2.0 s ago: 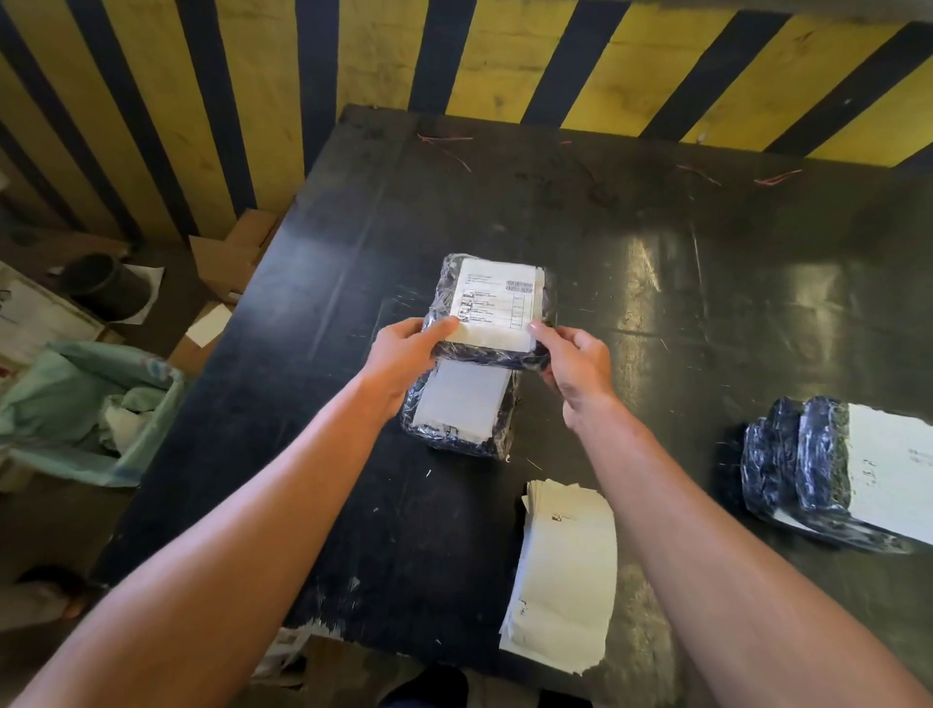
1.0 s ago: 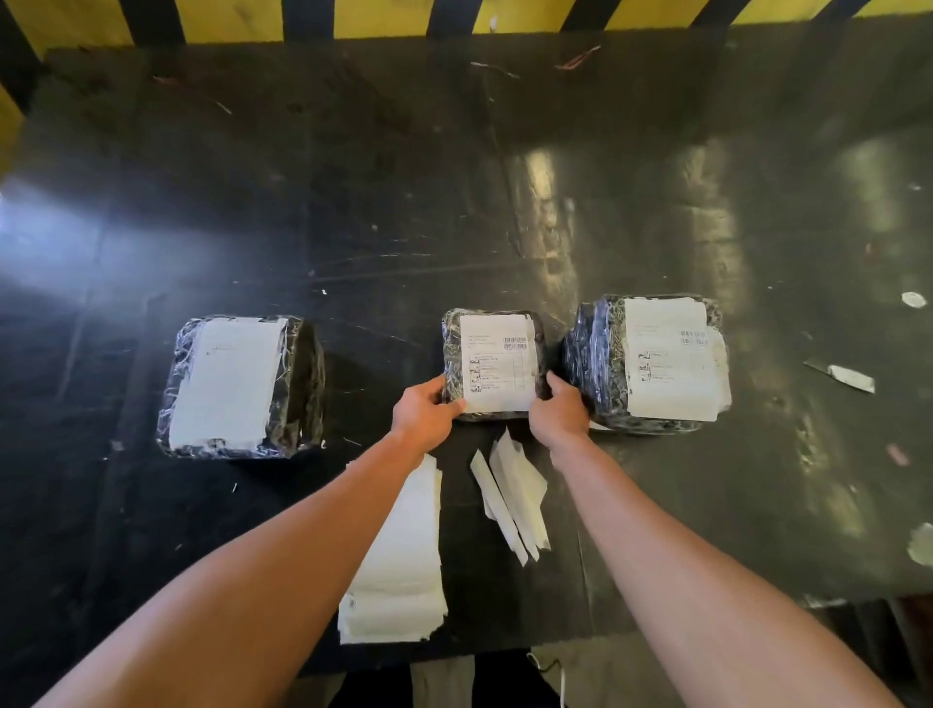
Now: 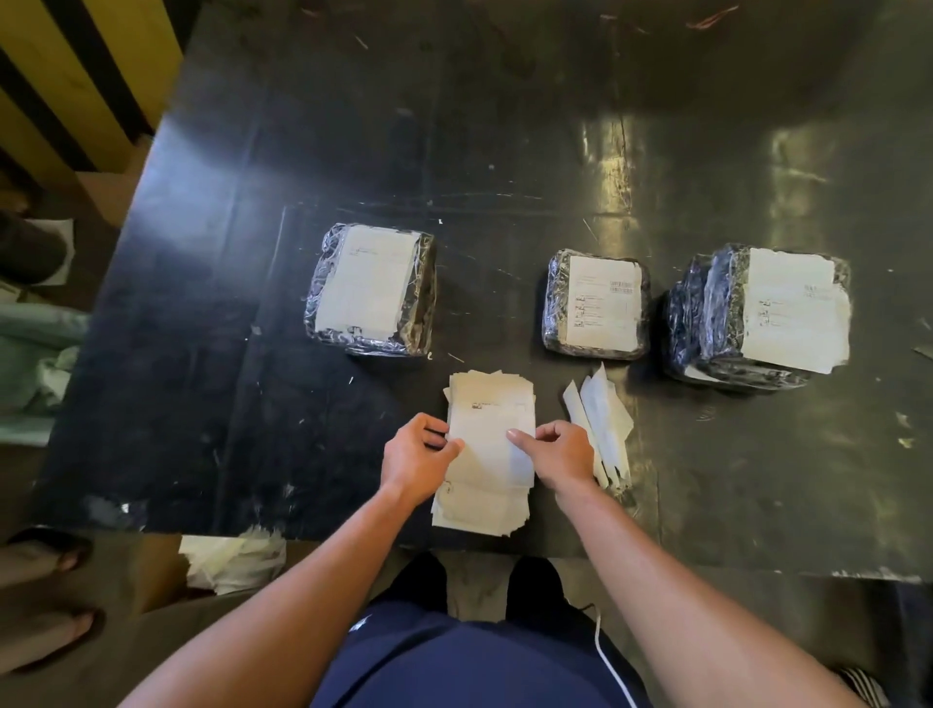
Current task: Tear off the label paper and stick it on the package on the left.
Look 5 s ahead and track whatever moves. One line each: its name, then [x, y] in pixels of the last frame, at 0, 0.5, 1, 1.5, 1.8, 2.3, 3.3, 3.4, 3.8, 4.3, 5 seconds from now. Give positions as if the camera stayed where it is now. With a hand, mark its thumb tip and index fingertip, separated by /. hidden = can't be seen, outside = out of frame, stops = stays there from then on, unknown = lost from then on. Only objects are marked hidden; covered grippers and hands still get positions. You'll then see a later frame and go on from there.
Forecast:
white shipping label: [490, 435] [524, 440] [490, 397] [483, 351] [479, 353] [478, 366] [524, 405] [501, 357] [446, 319] [368, 319] [487, 410]
label backing paper: hidden hidden hidden hidden hidden hidden hidden [542, 389] [552, 332] [693, 348] [600, 414]
left hand: [460, 436]/[445, 428] [456, 436]/[434, 422] [457, 374]/[464, 368] [446, 336]/[450, 335] [438, 335]/[443, 344] [441, 338]/[446, 356] [480, 354]/[485, 358] [460, 346]/[465, 355] [381, 333]/[387, 335] [335, 319]/[341, 328] [450, 387]/[460, 391]
right hand: [508, 431]/[529, 444] [543, 438]/[541, 444] [518, 411]/[519, 418] [559, 314]/[541, 322] [560, 318]/[544, 329] [552, 323]/[541, 339] [517, 348]/[508, 372] [534, 343]/[531, 369] [609, 358]/[613, 362] [745, 355]/[750, 367] [617, 424]/[611, 425]

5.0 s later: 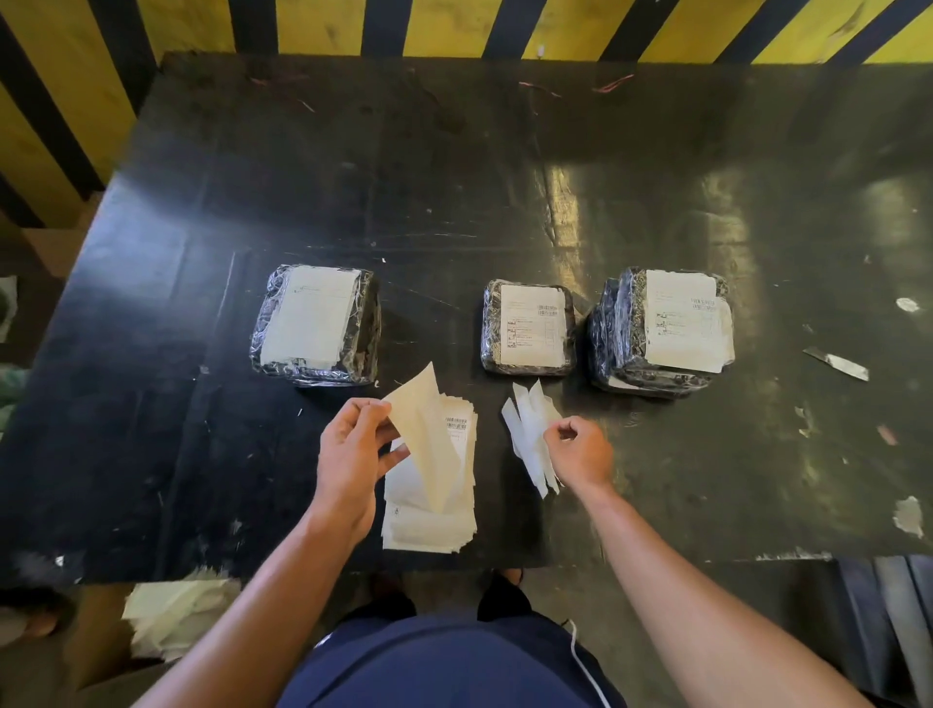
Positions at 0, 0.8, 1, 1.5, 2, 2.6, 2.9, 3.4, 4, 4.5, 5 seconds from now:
white shipping label: [420, 423] [412, 398] [433, 405] [389, 389] [330, 332] [317, 314] [318, 317] [325, 311] stops
left hand: [383, 403]/[392, 406] [381, 389]/[394, 389] [329, 368]/[368, 376] [344, 392]/[346, 395] [289, 326]/[283, 329] [280, 298]/[268, 297] [284, 302]/[270, 300] [290, 344]/[291, 306] [292, 341]/[292, 306] [290, 346]/[290, 305] [291, 349]/[290, 305]
right hand: [550, 433]/[546, 435] [435, 433]/[445, 438] [455, 412]/[460, 417] [422, 384]/[427, 390] [359, 327]/[361, 332] [343, 307]/[345, 312] [344, 314]/[343, 315] [312, 348]/[313, 306] [301, 329]/[303, 286] [298, 381]/[301, 324] [313, 421]/[308, 359]

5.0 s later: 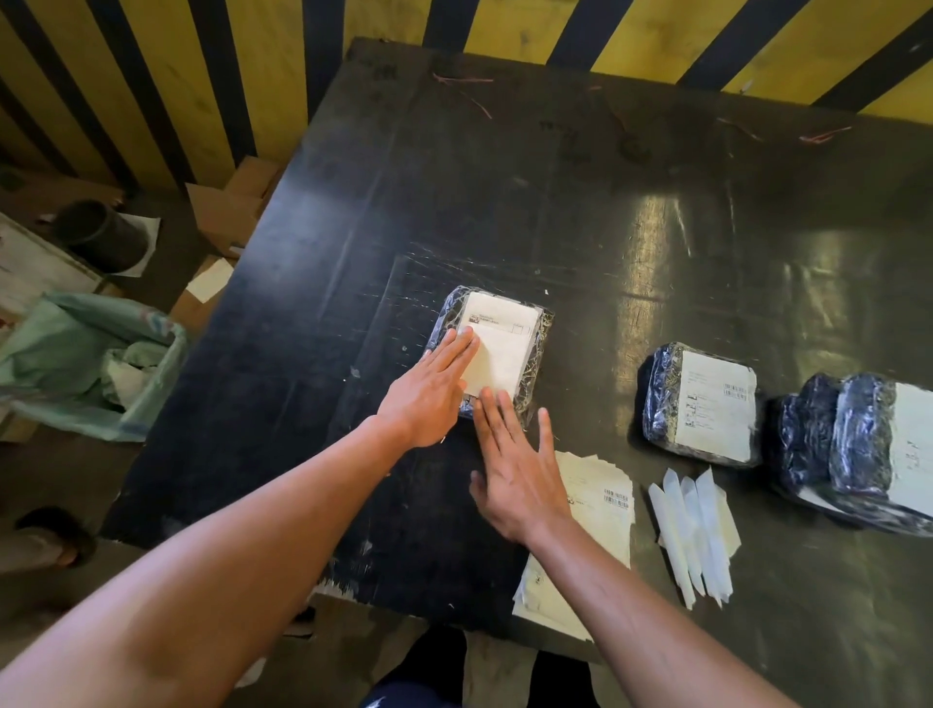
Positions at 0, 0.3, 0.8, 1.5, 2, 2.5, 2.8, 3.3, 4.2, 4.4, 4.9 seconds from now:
larger black plastic-wrapped package: [490, 353] [490, 353] [490, 353] [490, 353] [490, 353] [486, 352] [489, 332] [594, 332] [733, 396] stops
white shipping label: [496, 349] [496, 349] [496, 349] [496, 349] [496, 349] [489, 348] [496, 322] [603, 323] [751, 394] stops
left hand: [462, 380]/[469, 333] [480, 414]/[484, 360] [474, 424]/[486, 364] [469, 368]/[474, 321] [497, 335]/[492, 290] [441, 370]/[426, 358] [449, 325]/[433, 333] [549, 336]/[529, 328] [642, 425]/[619, 400] [569, 468]/[549, 455] [560, 522]/[540, 513]
right hand: [475, 466]/[482, 398] [493, 442]/[501, 371] [495, 449]/[503, 370] [501, 446]/[505, 366] [496, 446]/[505, 367] [516, 390]/[535, 390] [524, 342]/[533, 370] [629, 370]/[630, 381] [767, 478]/[798, 436] [706, 515]/[711, 509] [615, 524]/[627, 537]

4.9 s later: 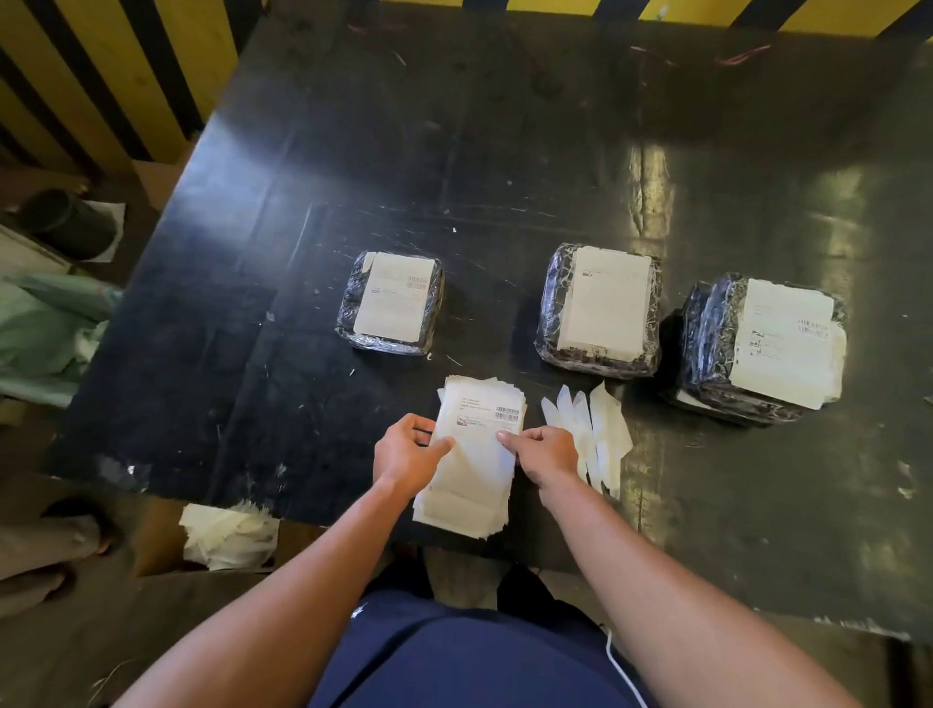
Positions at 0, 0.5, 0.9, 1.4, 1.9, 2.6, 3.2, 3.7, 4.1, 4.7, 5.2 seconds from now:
white shipping label with barcodes: [478, 436] [487, 441] [521, 419] [499, 354] [497, 305] [478, 379] [483, 383] [524, 369] [549, 411] [503, 348] [476, 328]
label backing paper: hidden hidden hidden hidden hidden hidden hidden hidden hidden [551, 362] [577, 349]
left hand: [448, 433]/[432, 428] [448, 433]/[432, 425] [443, 436]/[429, 431] [443, 436]/[429, 433] [440, 420]/[422, 409] [450, 359]/[463, 342] [455, 360]/[472, 347] [491, 353]/[468, 330] [520, 367]/[518, 353] [453, 341]/[461, 349] [413, 337]/[424, 335]
right hand: [499, 433]/[512, 444] [517, 444]/[518, 448] [544, 397]/[554, 399] [524, 337]/[535, 335] [530, 300]/[527, 309] [555, 352]/[539, 357] [552, 351]/[546, 366] [545, 347]/[547, 372] [526, 351]/[517, 371] [582, 354]/[577, 368] [630, 361]/[629, 359]

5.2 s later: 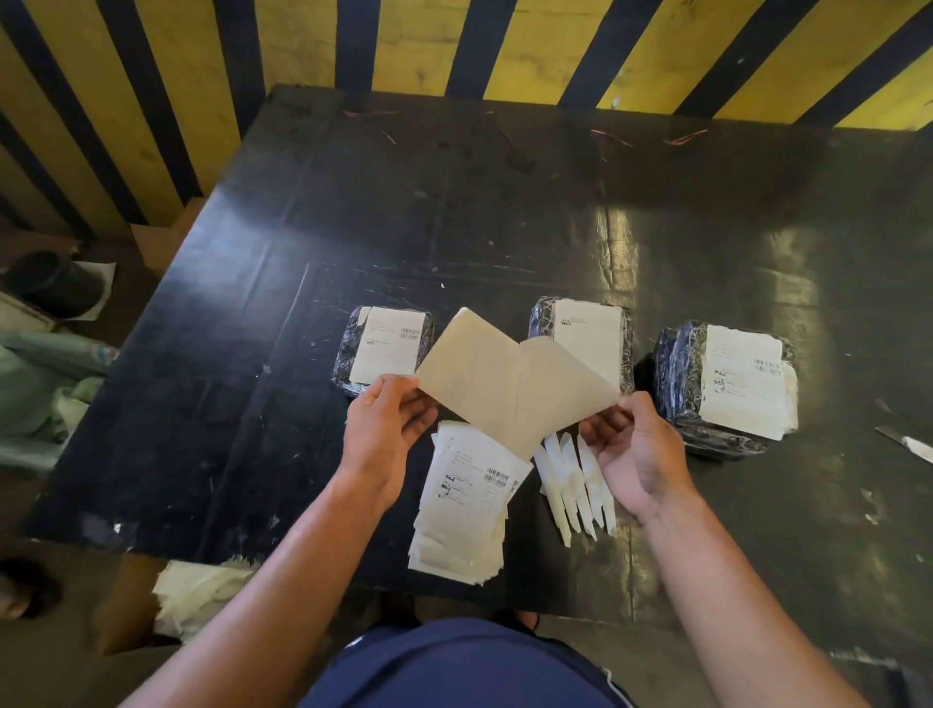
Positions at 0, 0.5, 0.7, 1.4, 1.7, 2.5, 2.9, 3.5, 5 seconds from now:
white shipping label with barcodes: [469, 374] [398, 374] [402, 389] [461, 432] [471, 419] [450, 411] [409, 403] [383, 345] [386, 343]
label backing paper: [561, 391] [665, 403] [624, 439] [593, 462] [600, 466] stops
left hand: [412, 383]/[423, 380] [348, 363]/[359, 364] [357, 379]/[367, 379] [419, 413]/[431, 415] [427, 410]/[440, 413] [411, 397]/[411, 402] [380, 391]/[375, 397] [358, 337]/[353, 336] [368, 387]/[369, 340]
right hand: [609, 399]/[608, 398] [704, 411]/[709, 411] [660, 430]/[656, 444] [584, 476]/[583, 462] [469, 464]/[492, 457] [484, 411]/[484, 413] [444, 399]/[446, 404] [410, 345]/[411, 346] [374, 355]/[383, 324]

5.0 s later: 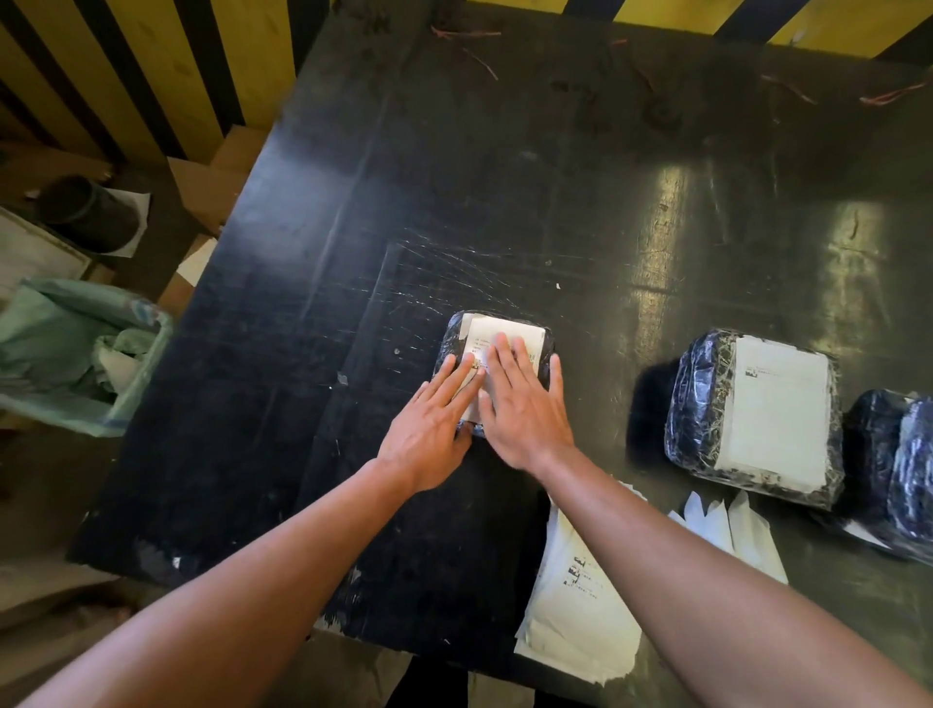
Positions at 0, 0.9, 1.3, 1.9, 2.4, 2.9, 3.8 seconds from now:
left hand: [470, 422]/[475, 364] [480, 432]/[476, 358] [478, 441]/[475, 361] [486, 481]/[490, 401] [491, 453]/[499, 395] [503, 421]/[509, 360] [476, 354]/[451, 306]
right hand: [484, 387]/[493, 342] [517, 407]/[530, 354] [519, 452]/[528, 392] [499, 474]/[509, 404] [497, 479]/[509, 405] [503, 479]/[512, 403] [503, 452]/[515, 388]

